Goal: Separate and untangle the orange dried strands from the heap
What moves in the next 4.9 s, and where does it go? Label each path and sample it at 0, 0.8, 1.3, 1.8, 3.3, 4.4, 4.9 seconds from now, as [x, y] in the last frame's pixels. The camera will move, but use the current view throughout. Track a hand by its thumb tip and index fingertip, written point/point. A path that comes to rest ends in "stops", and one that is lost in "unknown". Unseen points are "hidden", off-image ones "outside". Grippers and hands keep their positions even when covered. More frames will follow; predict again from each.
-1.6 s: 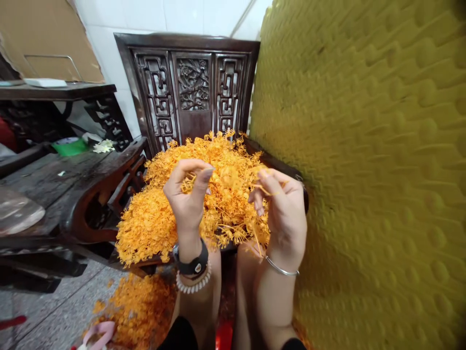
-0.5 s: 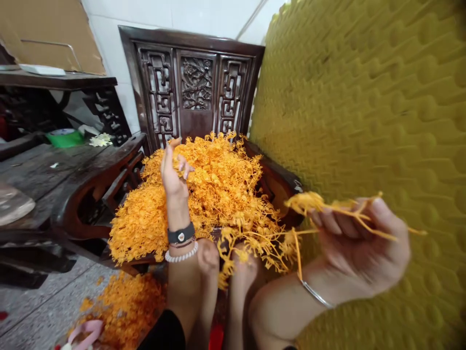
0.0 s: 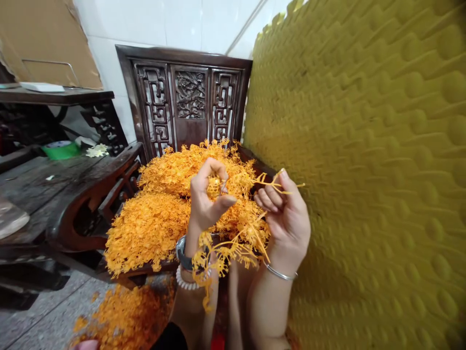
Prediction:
orange branching sprig: [248, 228] [233, 228] [260, 245] [245, 211] [279, 233] [278, 201] [230, 178]
left hand: [233, 194]/[226, 180] [237, 175]/[227, 192] [173, 160]/[183, 183] [218, 168]/[236, 188] [243, 237]/[232, 242] [266, 200]/[261, 215] [231, 173]/[232, 191]
right hand: [280, 169]/[285, 195] [237, 191]/[244, 204] [284, 182]/[280, 212] [253, 182]/[257, 201] [424, 222]/[365, 220] [431, 226]/[372, 191] [272, 194]/[257, 213]

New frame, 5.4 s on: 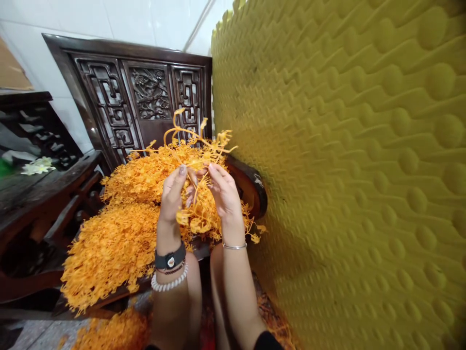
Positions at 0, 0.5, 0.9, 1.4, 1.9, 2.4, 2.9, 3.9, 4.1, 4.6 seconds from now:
orange branching sprig: [200, 165] [219, 188] [238, 168] [245, 166] [248, 171] [240, 174] [230, 168] [247, 175] [242, 198] [223, 176]
left hand: [185, 167]/[194, 181] [197, 179]/[192, 199] [232, 180]/[250, 172] [162, 165]/[176, 152] [154, 160]/[167, 195] [170, 218]/[195, 247] [194, 287]/[206, 330] [210, 174]/[210, 205] [176, 166]/[182, 196] [183, 167]/[198, 174]
right hand: [208, 165]/[204, 166] [234, 164]/[230, 167] [236, 169]/[233, 170] [250, 165]/[245, 165] [266, 166]/[258, 166] [238, 167]/[231, 168] [233, 167]/[226, 172] [246, 171]/[238, 187] [277, 167]/[263, 188] [223, 169]/[223, 189]

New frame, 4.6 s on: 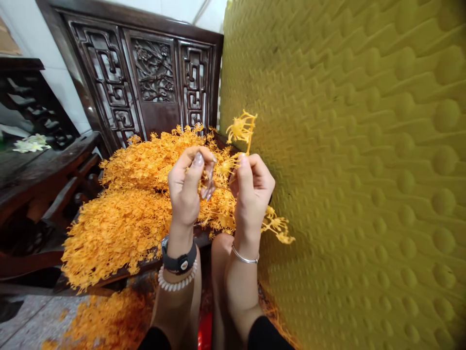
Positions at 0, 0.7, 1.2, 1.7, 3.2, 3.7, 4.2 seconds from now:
orange branching sprig: [240, 165] [240, 195] [231, 179] [252, 198] [253, 213] [314, 238] [221, 222]
left hand: [200, 152]/[214, 161] [153, 147]/[171, 179] [207, 165]/[208, 180] [243, 184]/[234, 207] [243, 179]/[244, 200] [187, 152]/[199, 185] [232, 183]/[223, 195]
right hand: [242, 157]/[238, 180] [283, 163]/[270, 191] [254, 168]/[266, 193] [306, 179]/[292, 201] [302, 197]/[284, 206] [293, 192]/[278, 199] [224, 200]/[246, 206]

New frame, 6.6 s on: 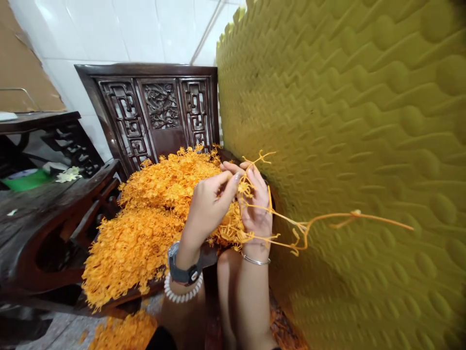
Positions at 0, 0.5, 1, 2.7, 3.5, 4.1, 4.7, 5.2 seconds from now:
orange branching sprig: [273, 212] [247, 195] [224, 181] hidden hidden hidden hidden hidden
orange branching sprig: hidden hidden hidden [293, 234] [222, 182] [214, 192] [243, 180] [224, 180]
left hand: [242, 178]/[237, 194] [214, 177]/[216, 198] [192, 175]/[196, 194] [145, 164]/[162, 180] [179, 183]/[182, 185] [204, 187]/[199, 208] [206, 226]/[190, 252] [166, 184]/[175, 213]
right hand: [251, 171]/[242, 168] [238, 174]/[230, 173] [243, 213]/[222, 210] [296, 186]/[302, 217] [249, 170]/[241, 187] [231, 169]/[226, 193] [257, 160]/[260, 181] [257, 162]/[250, 180]

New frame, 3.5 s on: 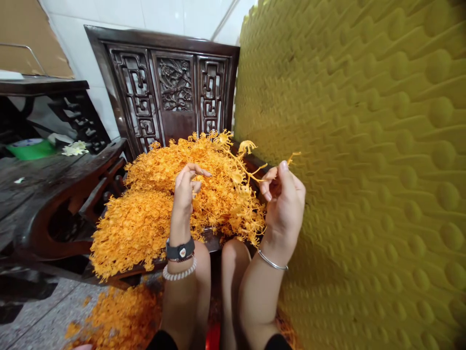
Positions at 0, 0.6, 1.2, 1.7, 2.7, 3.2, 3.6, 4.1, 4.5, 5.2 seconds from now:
orange branching sprig: [249, 173] [240, 182] [274, 172] [247, 171] [239, 185] [244, 187] [242, 190] [244, 193] [251, 197] [260, 195]
left hand: [197, 169]/[201, 172] [229, 175]/[220, 197] [240, 216]/[217, 240] [195, 168]/[199, 199] [221, 183]/[219, 198] [232, 190]/[217, 212] [231, 201]/[224, 234] [234, 211]/[234, 228] [262, 228]/[253, 237] [257, 225]/[241, 244]
right hand: [282, 162]/[270, 179] [263, 159]/[253, 184] [287, 154]/[283, 176] [288, 156]/[275, 174] [275, 159]/[268, 178] [289, 158]/[276, 179] [278, 152]/[268, 172] [303, 163]/[279, 186] [308, 162]/[286, 182] [272, 144]/[255, 160]

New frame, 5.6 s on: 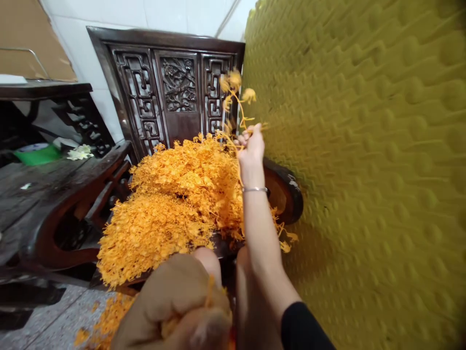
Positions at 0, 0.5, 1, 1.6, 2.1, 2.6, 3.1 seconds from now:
orange branching sprig: [237, 117] [196, 145] [192, 153] [204, 157] [209, 162] [233, 160] [250, 141]
right hand: [263, 115]/[245, 133] [243, 110]/[227, 140] [220, 117]/[215, 141] [222, 118]/[220, 141] [234, 120]/[225, 145] [257, 127]/[247, 153] [237, 154]/[235, 186]

